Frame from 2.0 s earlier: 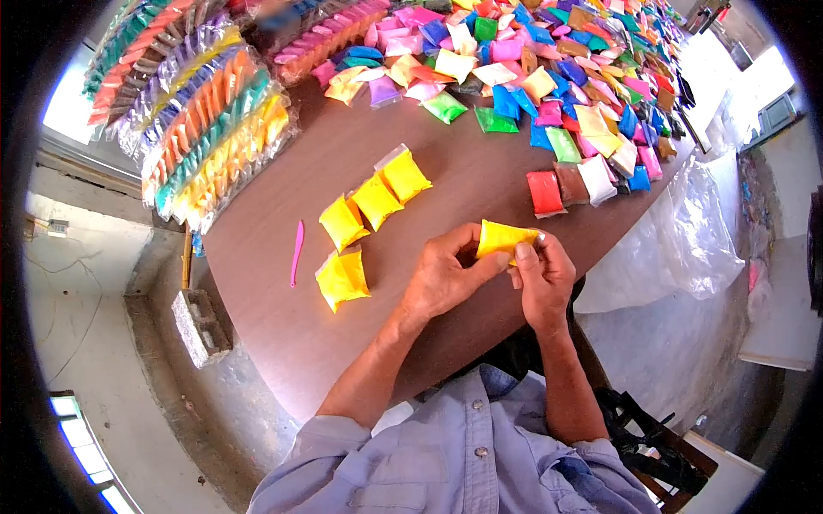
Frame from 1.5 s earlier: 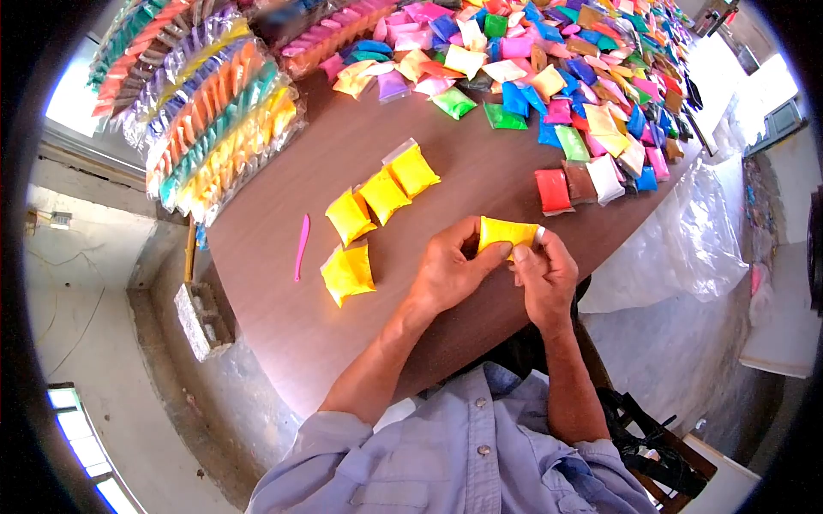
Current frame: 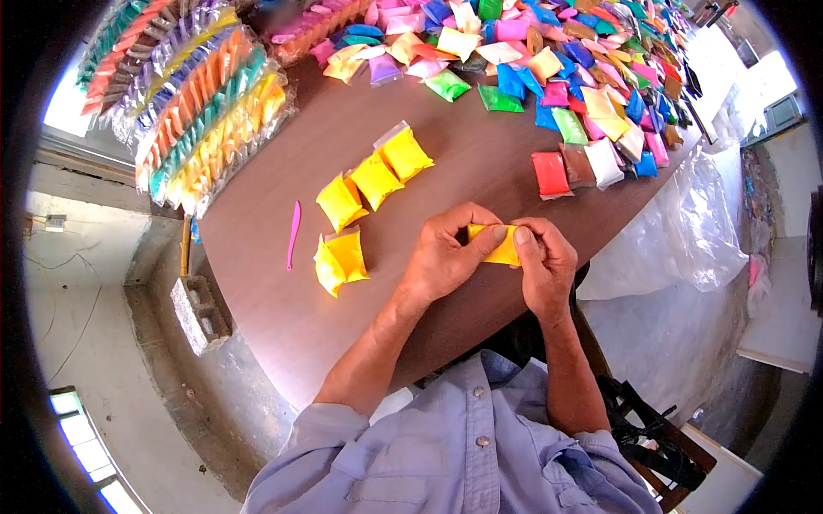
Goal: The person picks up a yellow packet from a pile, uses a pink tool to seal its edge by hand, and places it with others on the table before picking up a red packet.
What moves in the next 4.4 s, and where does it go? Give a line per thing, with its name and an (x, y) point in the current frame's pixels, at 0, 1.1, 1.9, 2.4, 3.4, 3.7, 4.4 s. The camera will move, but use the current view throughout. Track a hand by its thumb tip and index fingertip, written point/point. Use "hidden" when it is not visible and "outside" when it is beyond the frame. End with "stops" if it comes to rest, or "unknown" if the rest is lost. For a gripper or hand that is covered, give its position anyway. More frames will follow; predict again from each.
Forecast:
yellow clay packet: (496, 244) (498, 238) (511, 233) (516, 228) (500, 223) (495, 226) (491, 252)
left hand: (501, 232)/(498, 228) (500, 233)/(495, 230) (492, 218)/(494, 222) (506, 239)/(502, 231) (502, 227)/(494, 210) (494, 228)/(488, 214) (490, 238)/(489, 232)
right hand: (520, 233)/(513, 227) (525, 228)/(518, 224) (532, 228)/(526, 218) (536, 227)/(531, 215) (520, 234)/(522, 216) (518, 235)/(517, 219) (510, 247)/(511, 240)

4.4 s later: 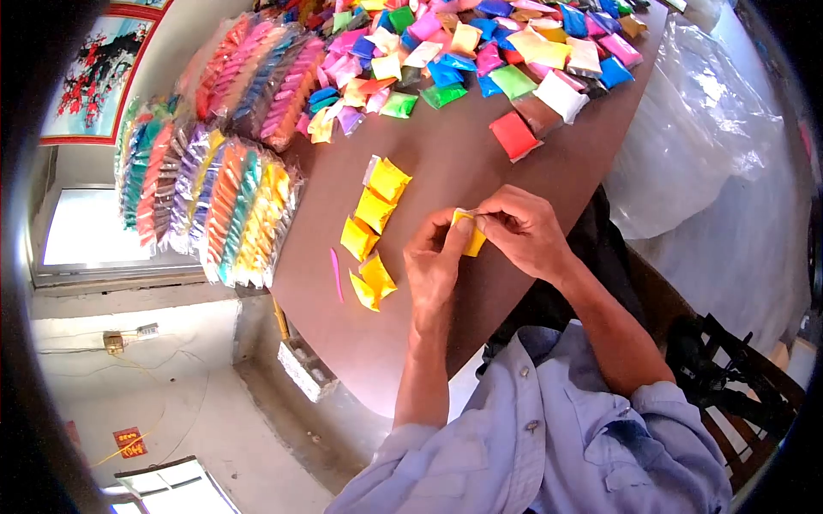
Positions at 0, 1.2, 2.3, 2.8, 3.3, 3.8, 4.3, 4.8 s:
yellow clay packet: (469, 233) (465, 259) (465, 253) (461, 256) (476, 283) (481, 272) stops
left hand: (463, 221)/(465, 215) (417, 251)/(423, 250) (323, 365)/(326, 363) (324, 366)/(317, 356) (466, 269)/(463, 261) (467, 259)/(469, 252) (458, 259)/(462, 251) (458, 258)/(462, 252)
right hand: (483, 221)/(482, 215) (481, 251)/(478, 244) (478, 238)/(477, 232) (475, 242)/(476, 236) (479, 265)/(481, 255) (488, 261)/(490, 251) (487, 253)/(491, 250) (486, 255)/(491, 250)

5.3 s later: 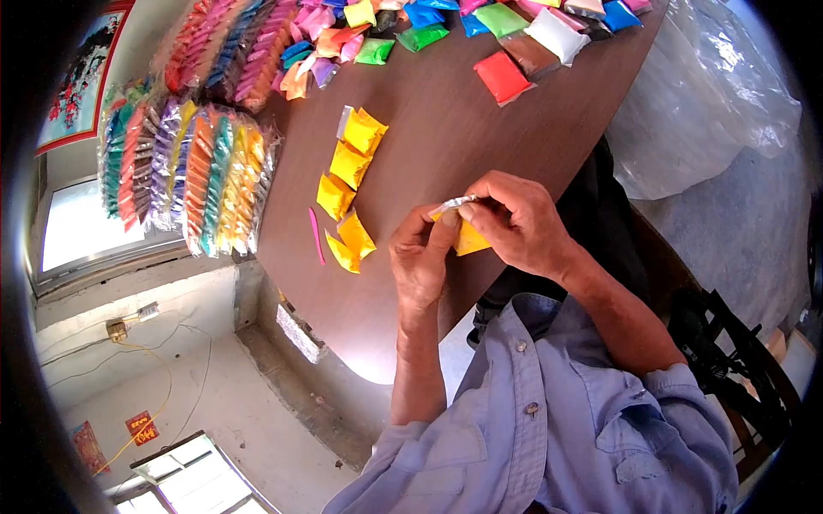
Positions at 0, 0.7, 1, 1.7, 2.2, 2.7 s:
yellow clay packet: (463, 227) (458, 222) (457, 217) (447, 208) (452, 201) (453, 194)

